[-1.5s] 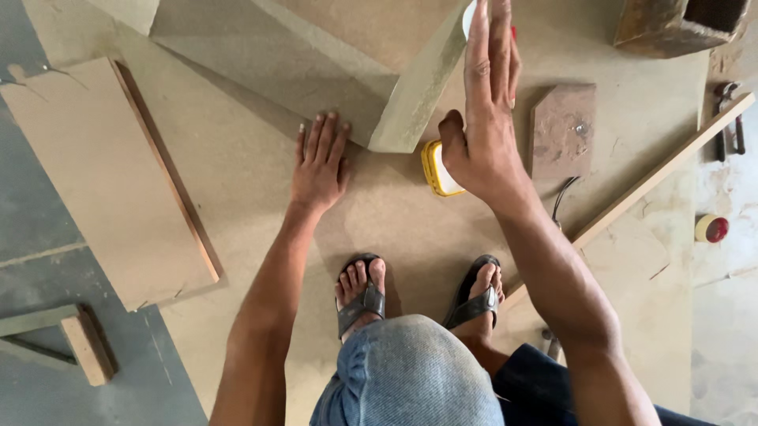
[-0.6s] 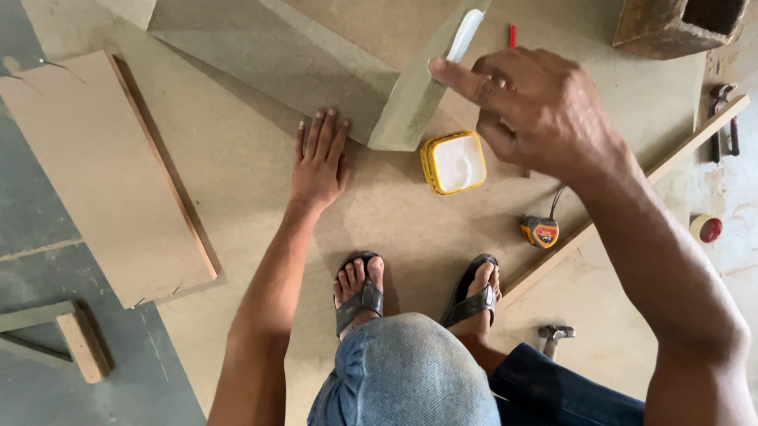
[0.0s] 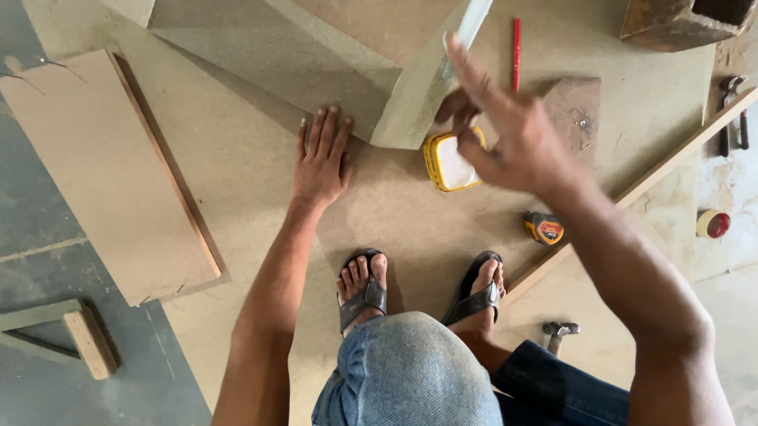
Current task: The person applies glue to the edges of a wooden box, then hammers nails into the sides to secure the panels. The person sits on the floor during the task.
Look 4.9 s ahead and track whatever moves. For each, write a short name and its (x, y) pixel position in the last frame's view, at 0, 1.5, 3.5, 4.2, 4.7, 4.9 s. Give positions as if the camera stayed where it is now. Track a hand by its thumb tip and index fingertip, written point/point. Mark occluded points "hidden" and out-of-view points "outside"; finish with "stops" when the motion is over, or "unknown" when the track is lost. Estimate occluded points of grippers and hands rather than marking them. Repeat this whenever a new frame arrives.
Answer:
right hand: (466, 119)/(457, 48) (458, 146)/(426, 96) (518, 34)/(509, 10) (452, 153)/(424, 107) (439, 176)/(392, 149) (484, 103)/(486, 25)

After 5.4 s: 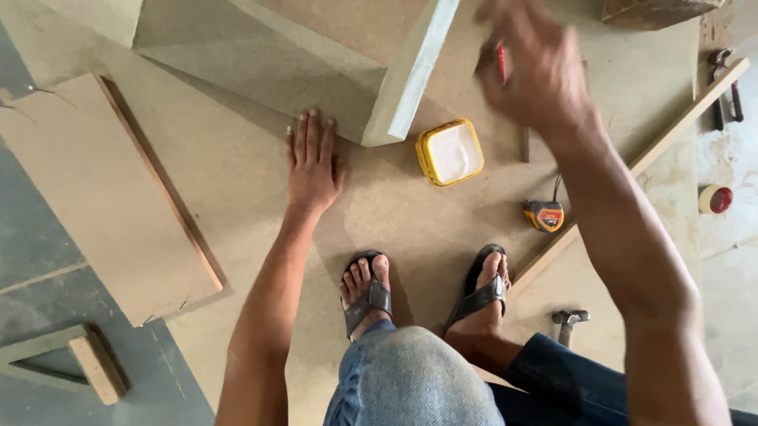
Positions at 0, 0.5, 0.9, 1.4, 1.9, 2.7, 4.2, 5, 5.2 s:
left hand: (340, 159)/(327, 120) (354, 159)/(351, 125) (360, 141)/(356, 106) stops
right hand: (489, 51)/(485, 23) (564, 58)/outside (476, 4)/outside outside outside (493, 9)/outside (468, 34)/outside (440, 121)/(415, 118) (462, 84)/(479, 12)

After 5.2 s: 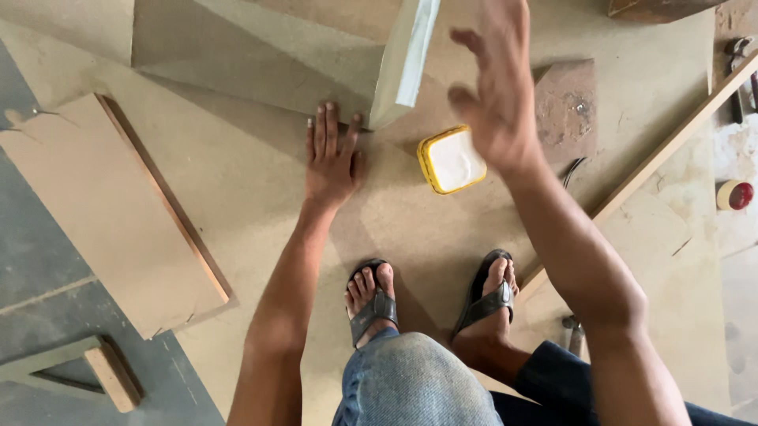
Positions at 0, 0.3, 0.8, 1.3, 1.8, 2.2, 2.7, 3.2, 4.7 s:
open MDF box frame: (261, 53) (261, 53) (261, 53) (261, 53) (261, 53) (261, 53) (261, 53) (261, 53) (320, 55)
brown board offcut with clipped corners: (565, 111) (565, 111) (565, 111) (565, 111) (565, 111) (564, 108) (478, 140) (476, 153) (636, 100)
left hand: (358, 151)/(355, 115) (359, 150)/(355, 114) (357, 150)/(355, 114) (357, 150)/(354, 114) (360, 149)/(356, 114) (376, 151)/(367, 117) (375, 117)/(382, 79) (420, 163)/(416, 180) unknown
right hand: (459, 98)/(471, 29) (463, 36)/outside (496, 10)/outside (448, 57)/outside (496, 35)/(514, 5) (527, 137)/(599, 79) (444, 188)/(506, 113) (476, 161)/(505, 116) (439, 69)/(456, 66)

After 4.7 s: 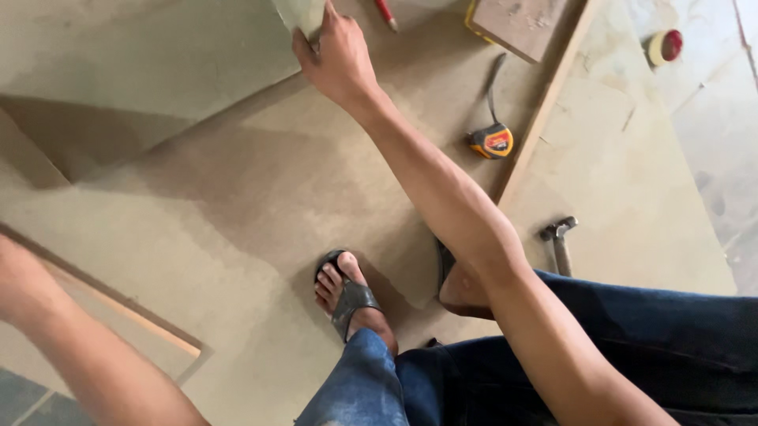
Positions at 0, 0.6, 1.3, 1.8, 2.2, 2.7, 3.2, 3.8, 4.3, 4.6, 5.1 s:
open MDF box frame: (154, 65) (265, 73) stops
MDF panel with nails: (65, 325) (65, 325) (75, 320) outside outside hidden hidden outside outside outside outside
right hand: (297, 30)/(315, 20) (287, 168)/(278, 133) (210, 223)/(186, 201) (145, 146)/(130, 108) unknown

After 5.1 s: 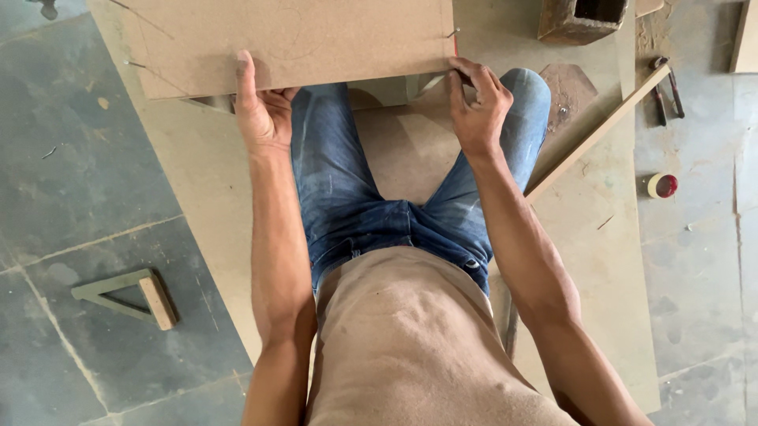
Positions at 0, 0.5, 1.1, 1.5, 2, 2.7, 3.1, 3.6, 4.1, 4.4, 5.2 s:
MDF panel with nails: (282, 26) (283, 31) (305, 39) (302, 42) (309, 46) (315, 48) (319, 48) (319, 51) stops
left hand: (241, 61)/(260, 42) (245, 62)/(260, 45) (247, 60)/(257, 46) (248, 61)/(248, 45) (201, 69)/(232, 45) (205, 73)/(196, 67) (217, 72)/(194, 73) stops
right hand: (455, 74)/(456, 58) (447, 75)/(454, 59) (439, 75)/(449, 63) stops

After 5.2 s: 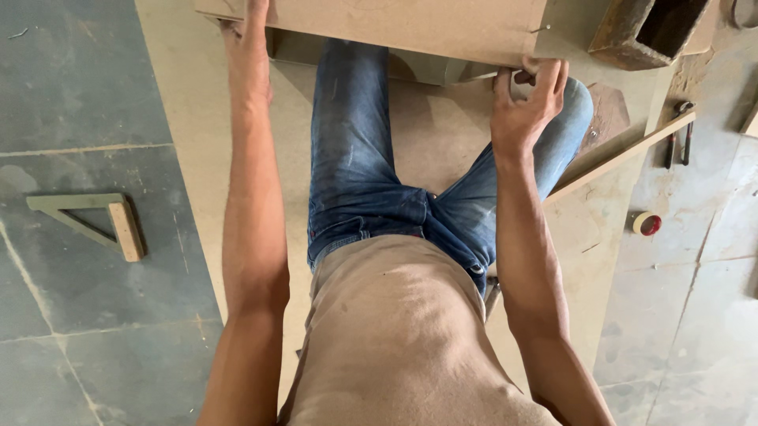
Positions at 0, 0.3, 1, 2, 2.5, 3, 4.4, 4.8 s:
MDF panel with nails: (375, 12) (370, 15) outside outside stops
hammer with wooden handle: (491, 297) (491, 297) (491, 297) (491, 297) (491, 297) (521, 311) (651, 132) (597, 213)
left hand: (262, 3)/outside outside/(249, 20) (259, 8)/(286, 23) (502, 79)/(509, 28) (502, 73)/(504, 24) (498, 75)/(510, 19) (505, 69)/(515, 18) (511, 70)/(530, 1)
right hand: (507, 70)/(528, 60) (506, 69)/(526, 65) (508, 70)/(531, 56) (508, 89)/(551, 60) (532, 232)/(547, 230) (498, 285)/(512, 282) (516, 132)/(513, 99) (527, 198)/(537, 195)

